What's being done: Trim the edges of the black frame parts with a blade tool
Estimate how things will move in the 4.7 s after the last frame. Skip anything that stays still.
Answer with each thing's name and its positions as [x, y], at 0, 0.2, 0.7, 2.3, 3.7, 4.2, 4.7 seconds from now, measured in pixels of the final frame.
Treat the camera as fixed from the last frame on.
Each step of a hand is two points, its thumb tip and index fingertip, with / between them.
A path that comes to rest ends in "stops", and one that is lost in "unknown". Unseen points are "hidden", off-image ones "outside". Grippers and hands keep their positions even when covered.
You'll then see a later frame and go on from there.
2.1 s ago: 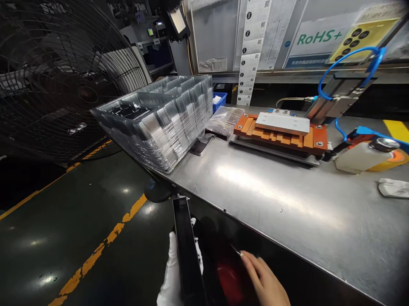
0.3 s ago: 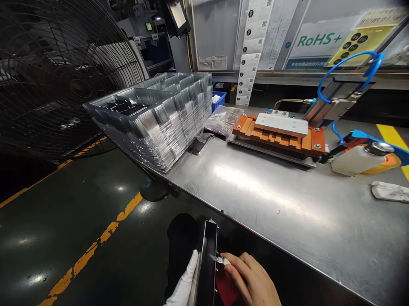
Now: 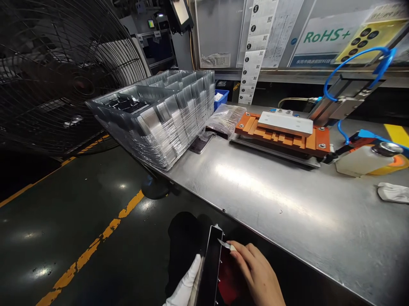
black plastic frame with window: [210, 269] [208, 269] [203, 268] [198, 276] hidden hidden [171, 245]
metal blade tool: [229, 247] [227, 251] [244, 244] [237, 255] hidden hidden [223, 253]
right hand: [232, 255]/[227, 244] [231, 258]/[226, 248] [246, 247]/[240, 245] [231, 265]/[222, 246] unknown

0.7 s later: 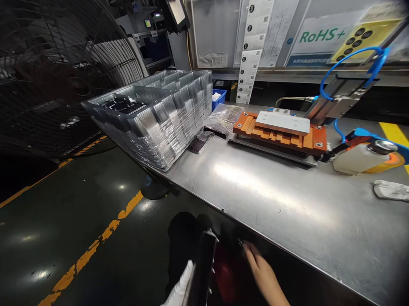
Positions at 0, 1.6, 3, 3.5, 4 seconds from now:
black plastic frame with window: [202, 271] [197, 280] hidden hidden [170, 249]
metal blade tool: [243, 245] [236, 257] hidden hidden [222, 255]
right hand: [245, 248]/[240, 246] [231, 268]/[221, 248] unknown

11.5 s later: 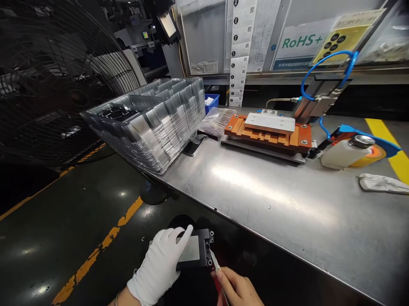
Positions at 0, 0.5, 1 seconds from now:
metal blade tool: [217, 268] [215, 272] [228, 259]
right hand: [215, 266]/[209, 279] [214, 265]/[204, 283] [229, 266]/[222, 246]

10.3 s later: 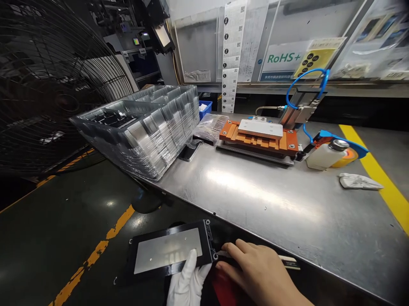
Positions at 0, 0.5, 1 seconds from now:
right hand: [222, 263]/[226, 254] [224, 261]/[230, 261] [222, 259]/[230, 260]

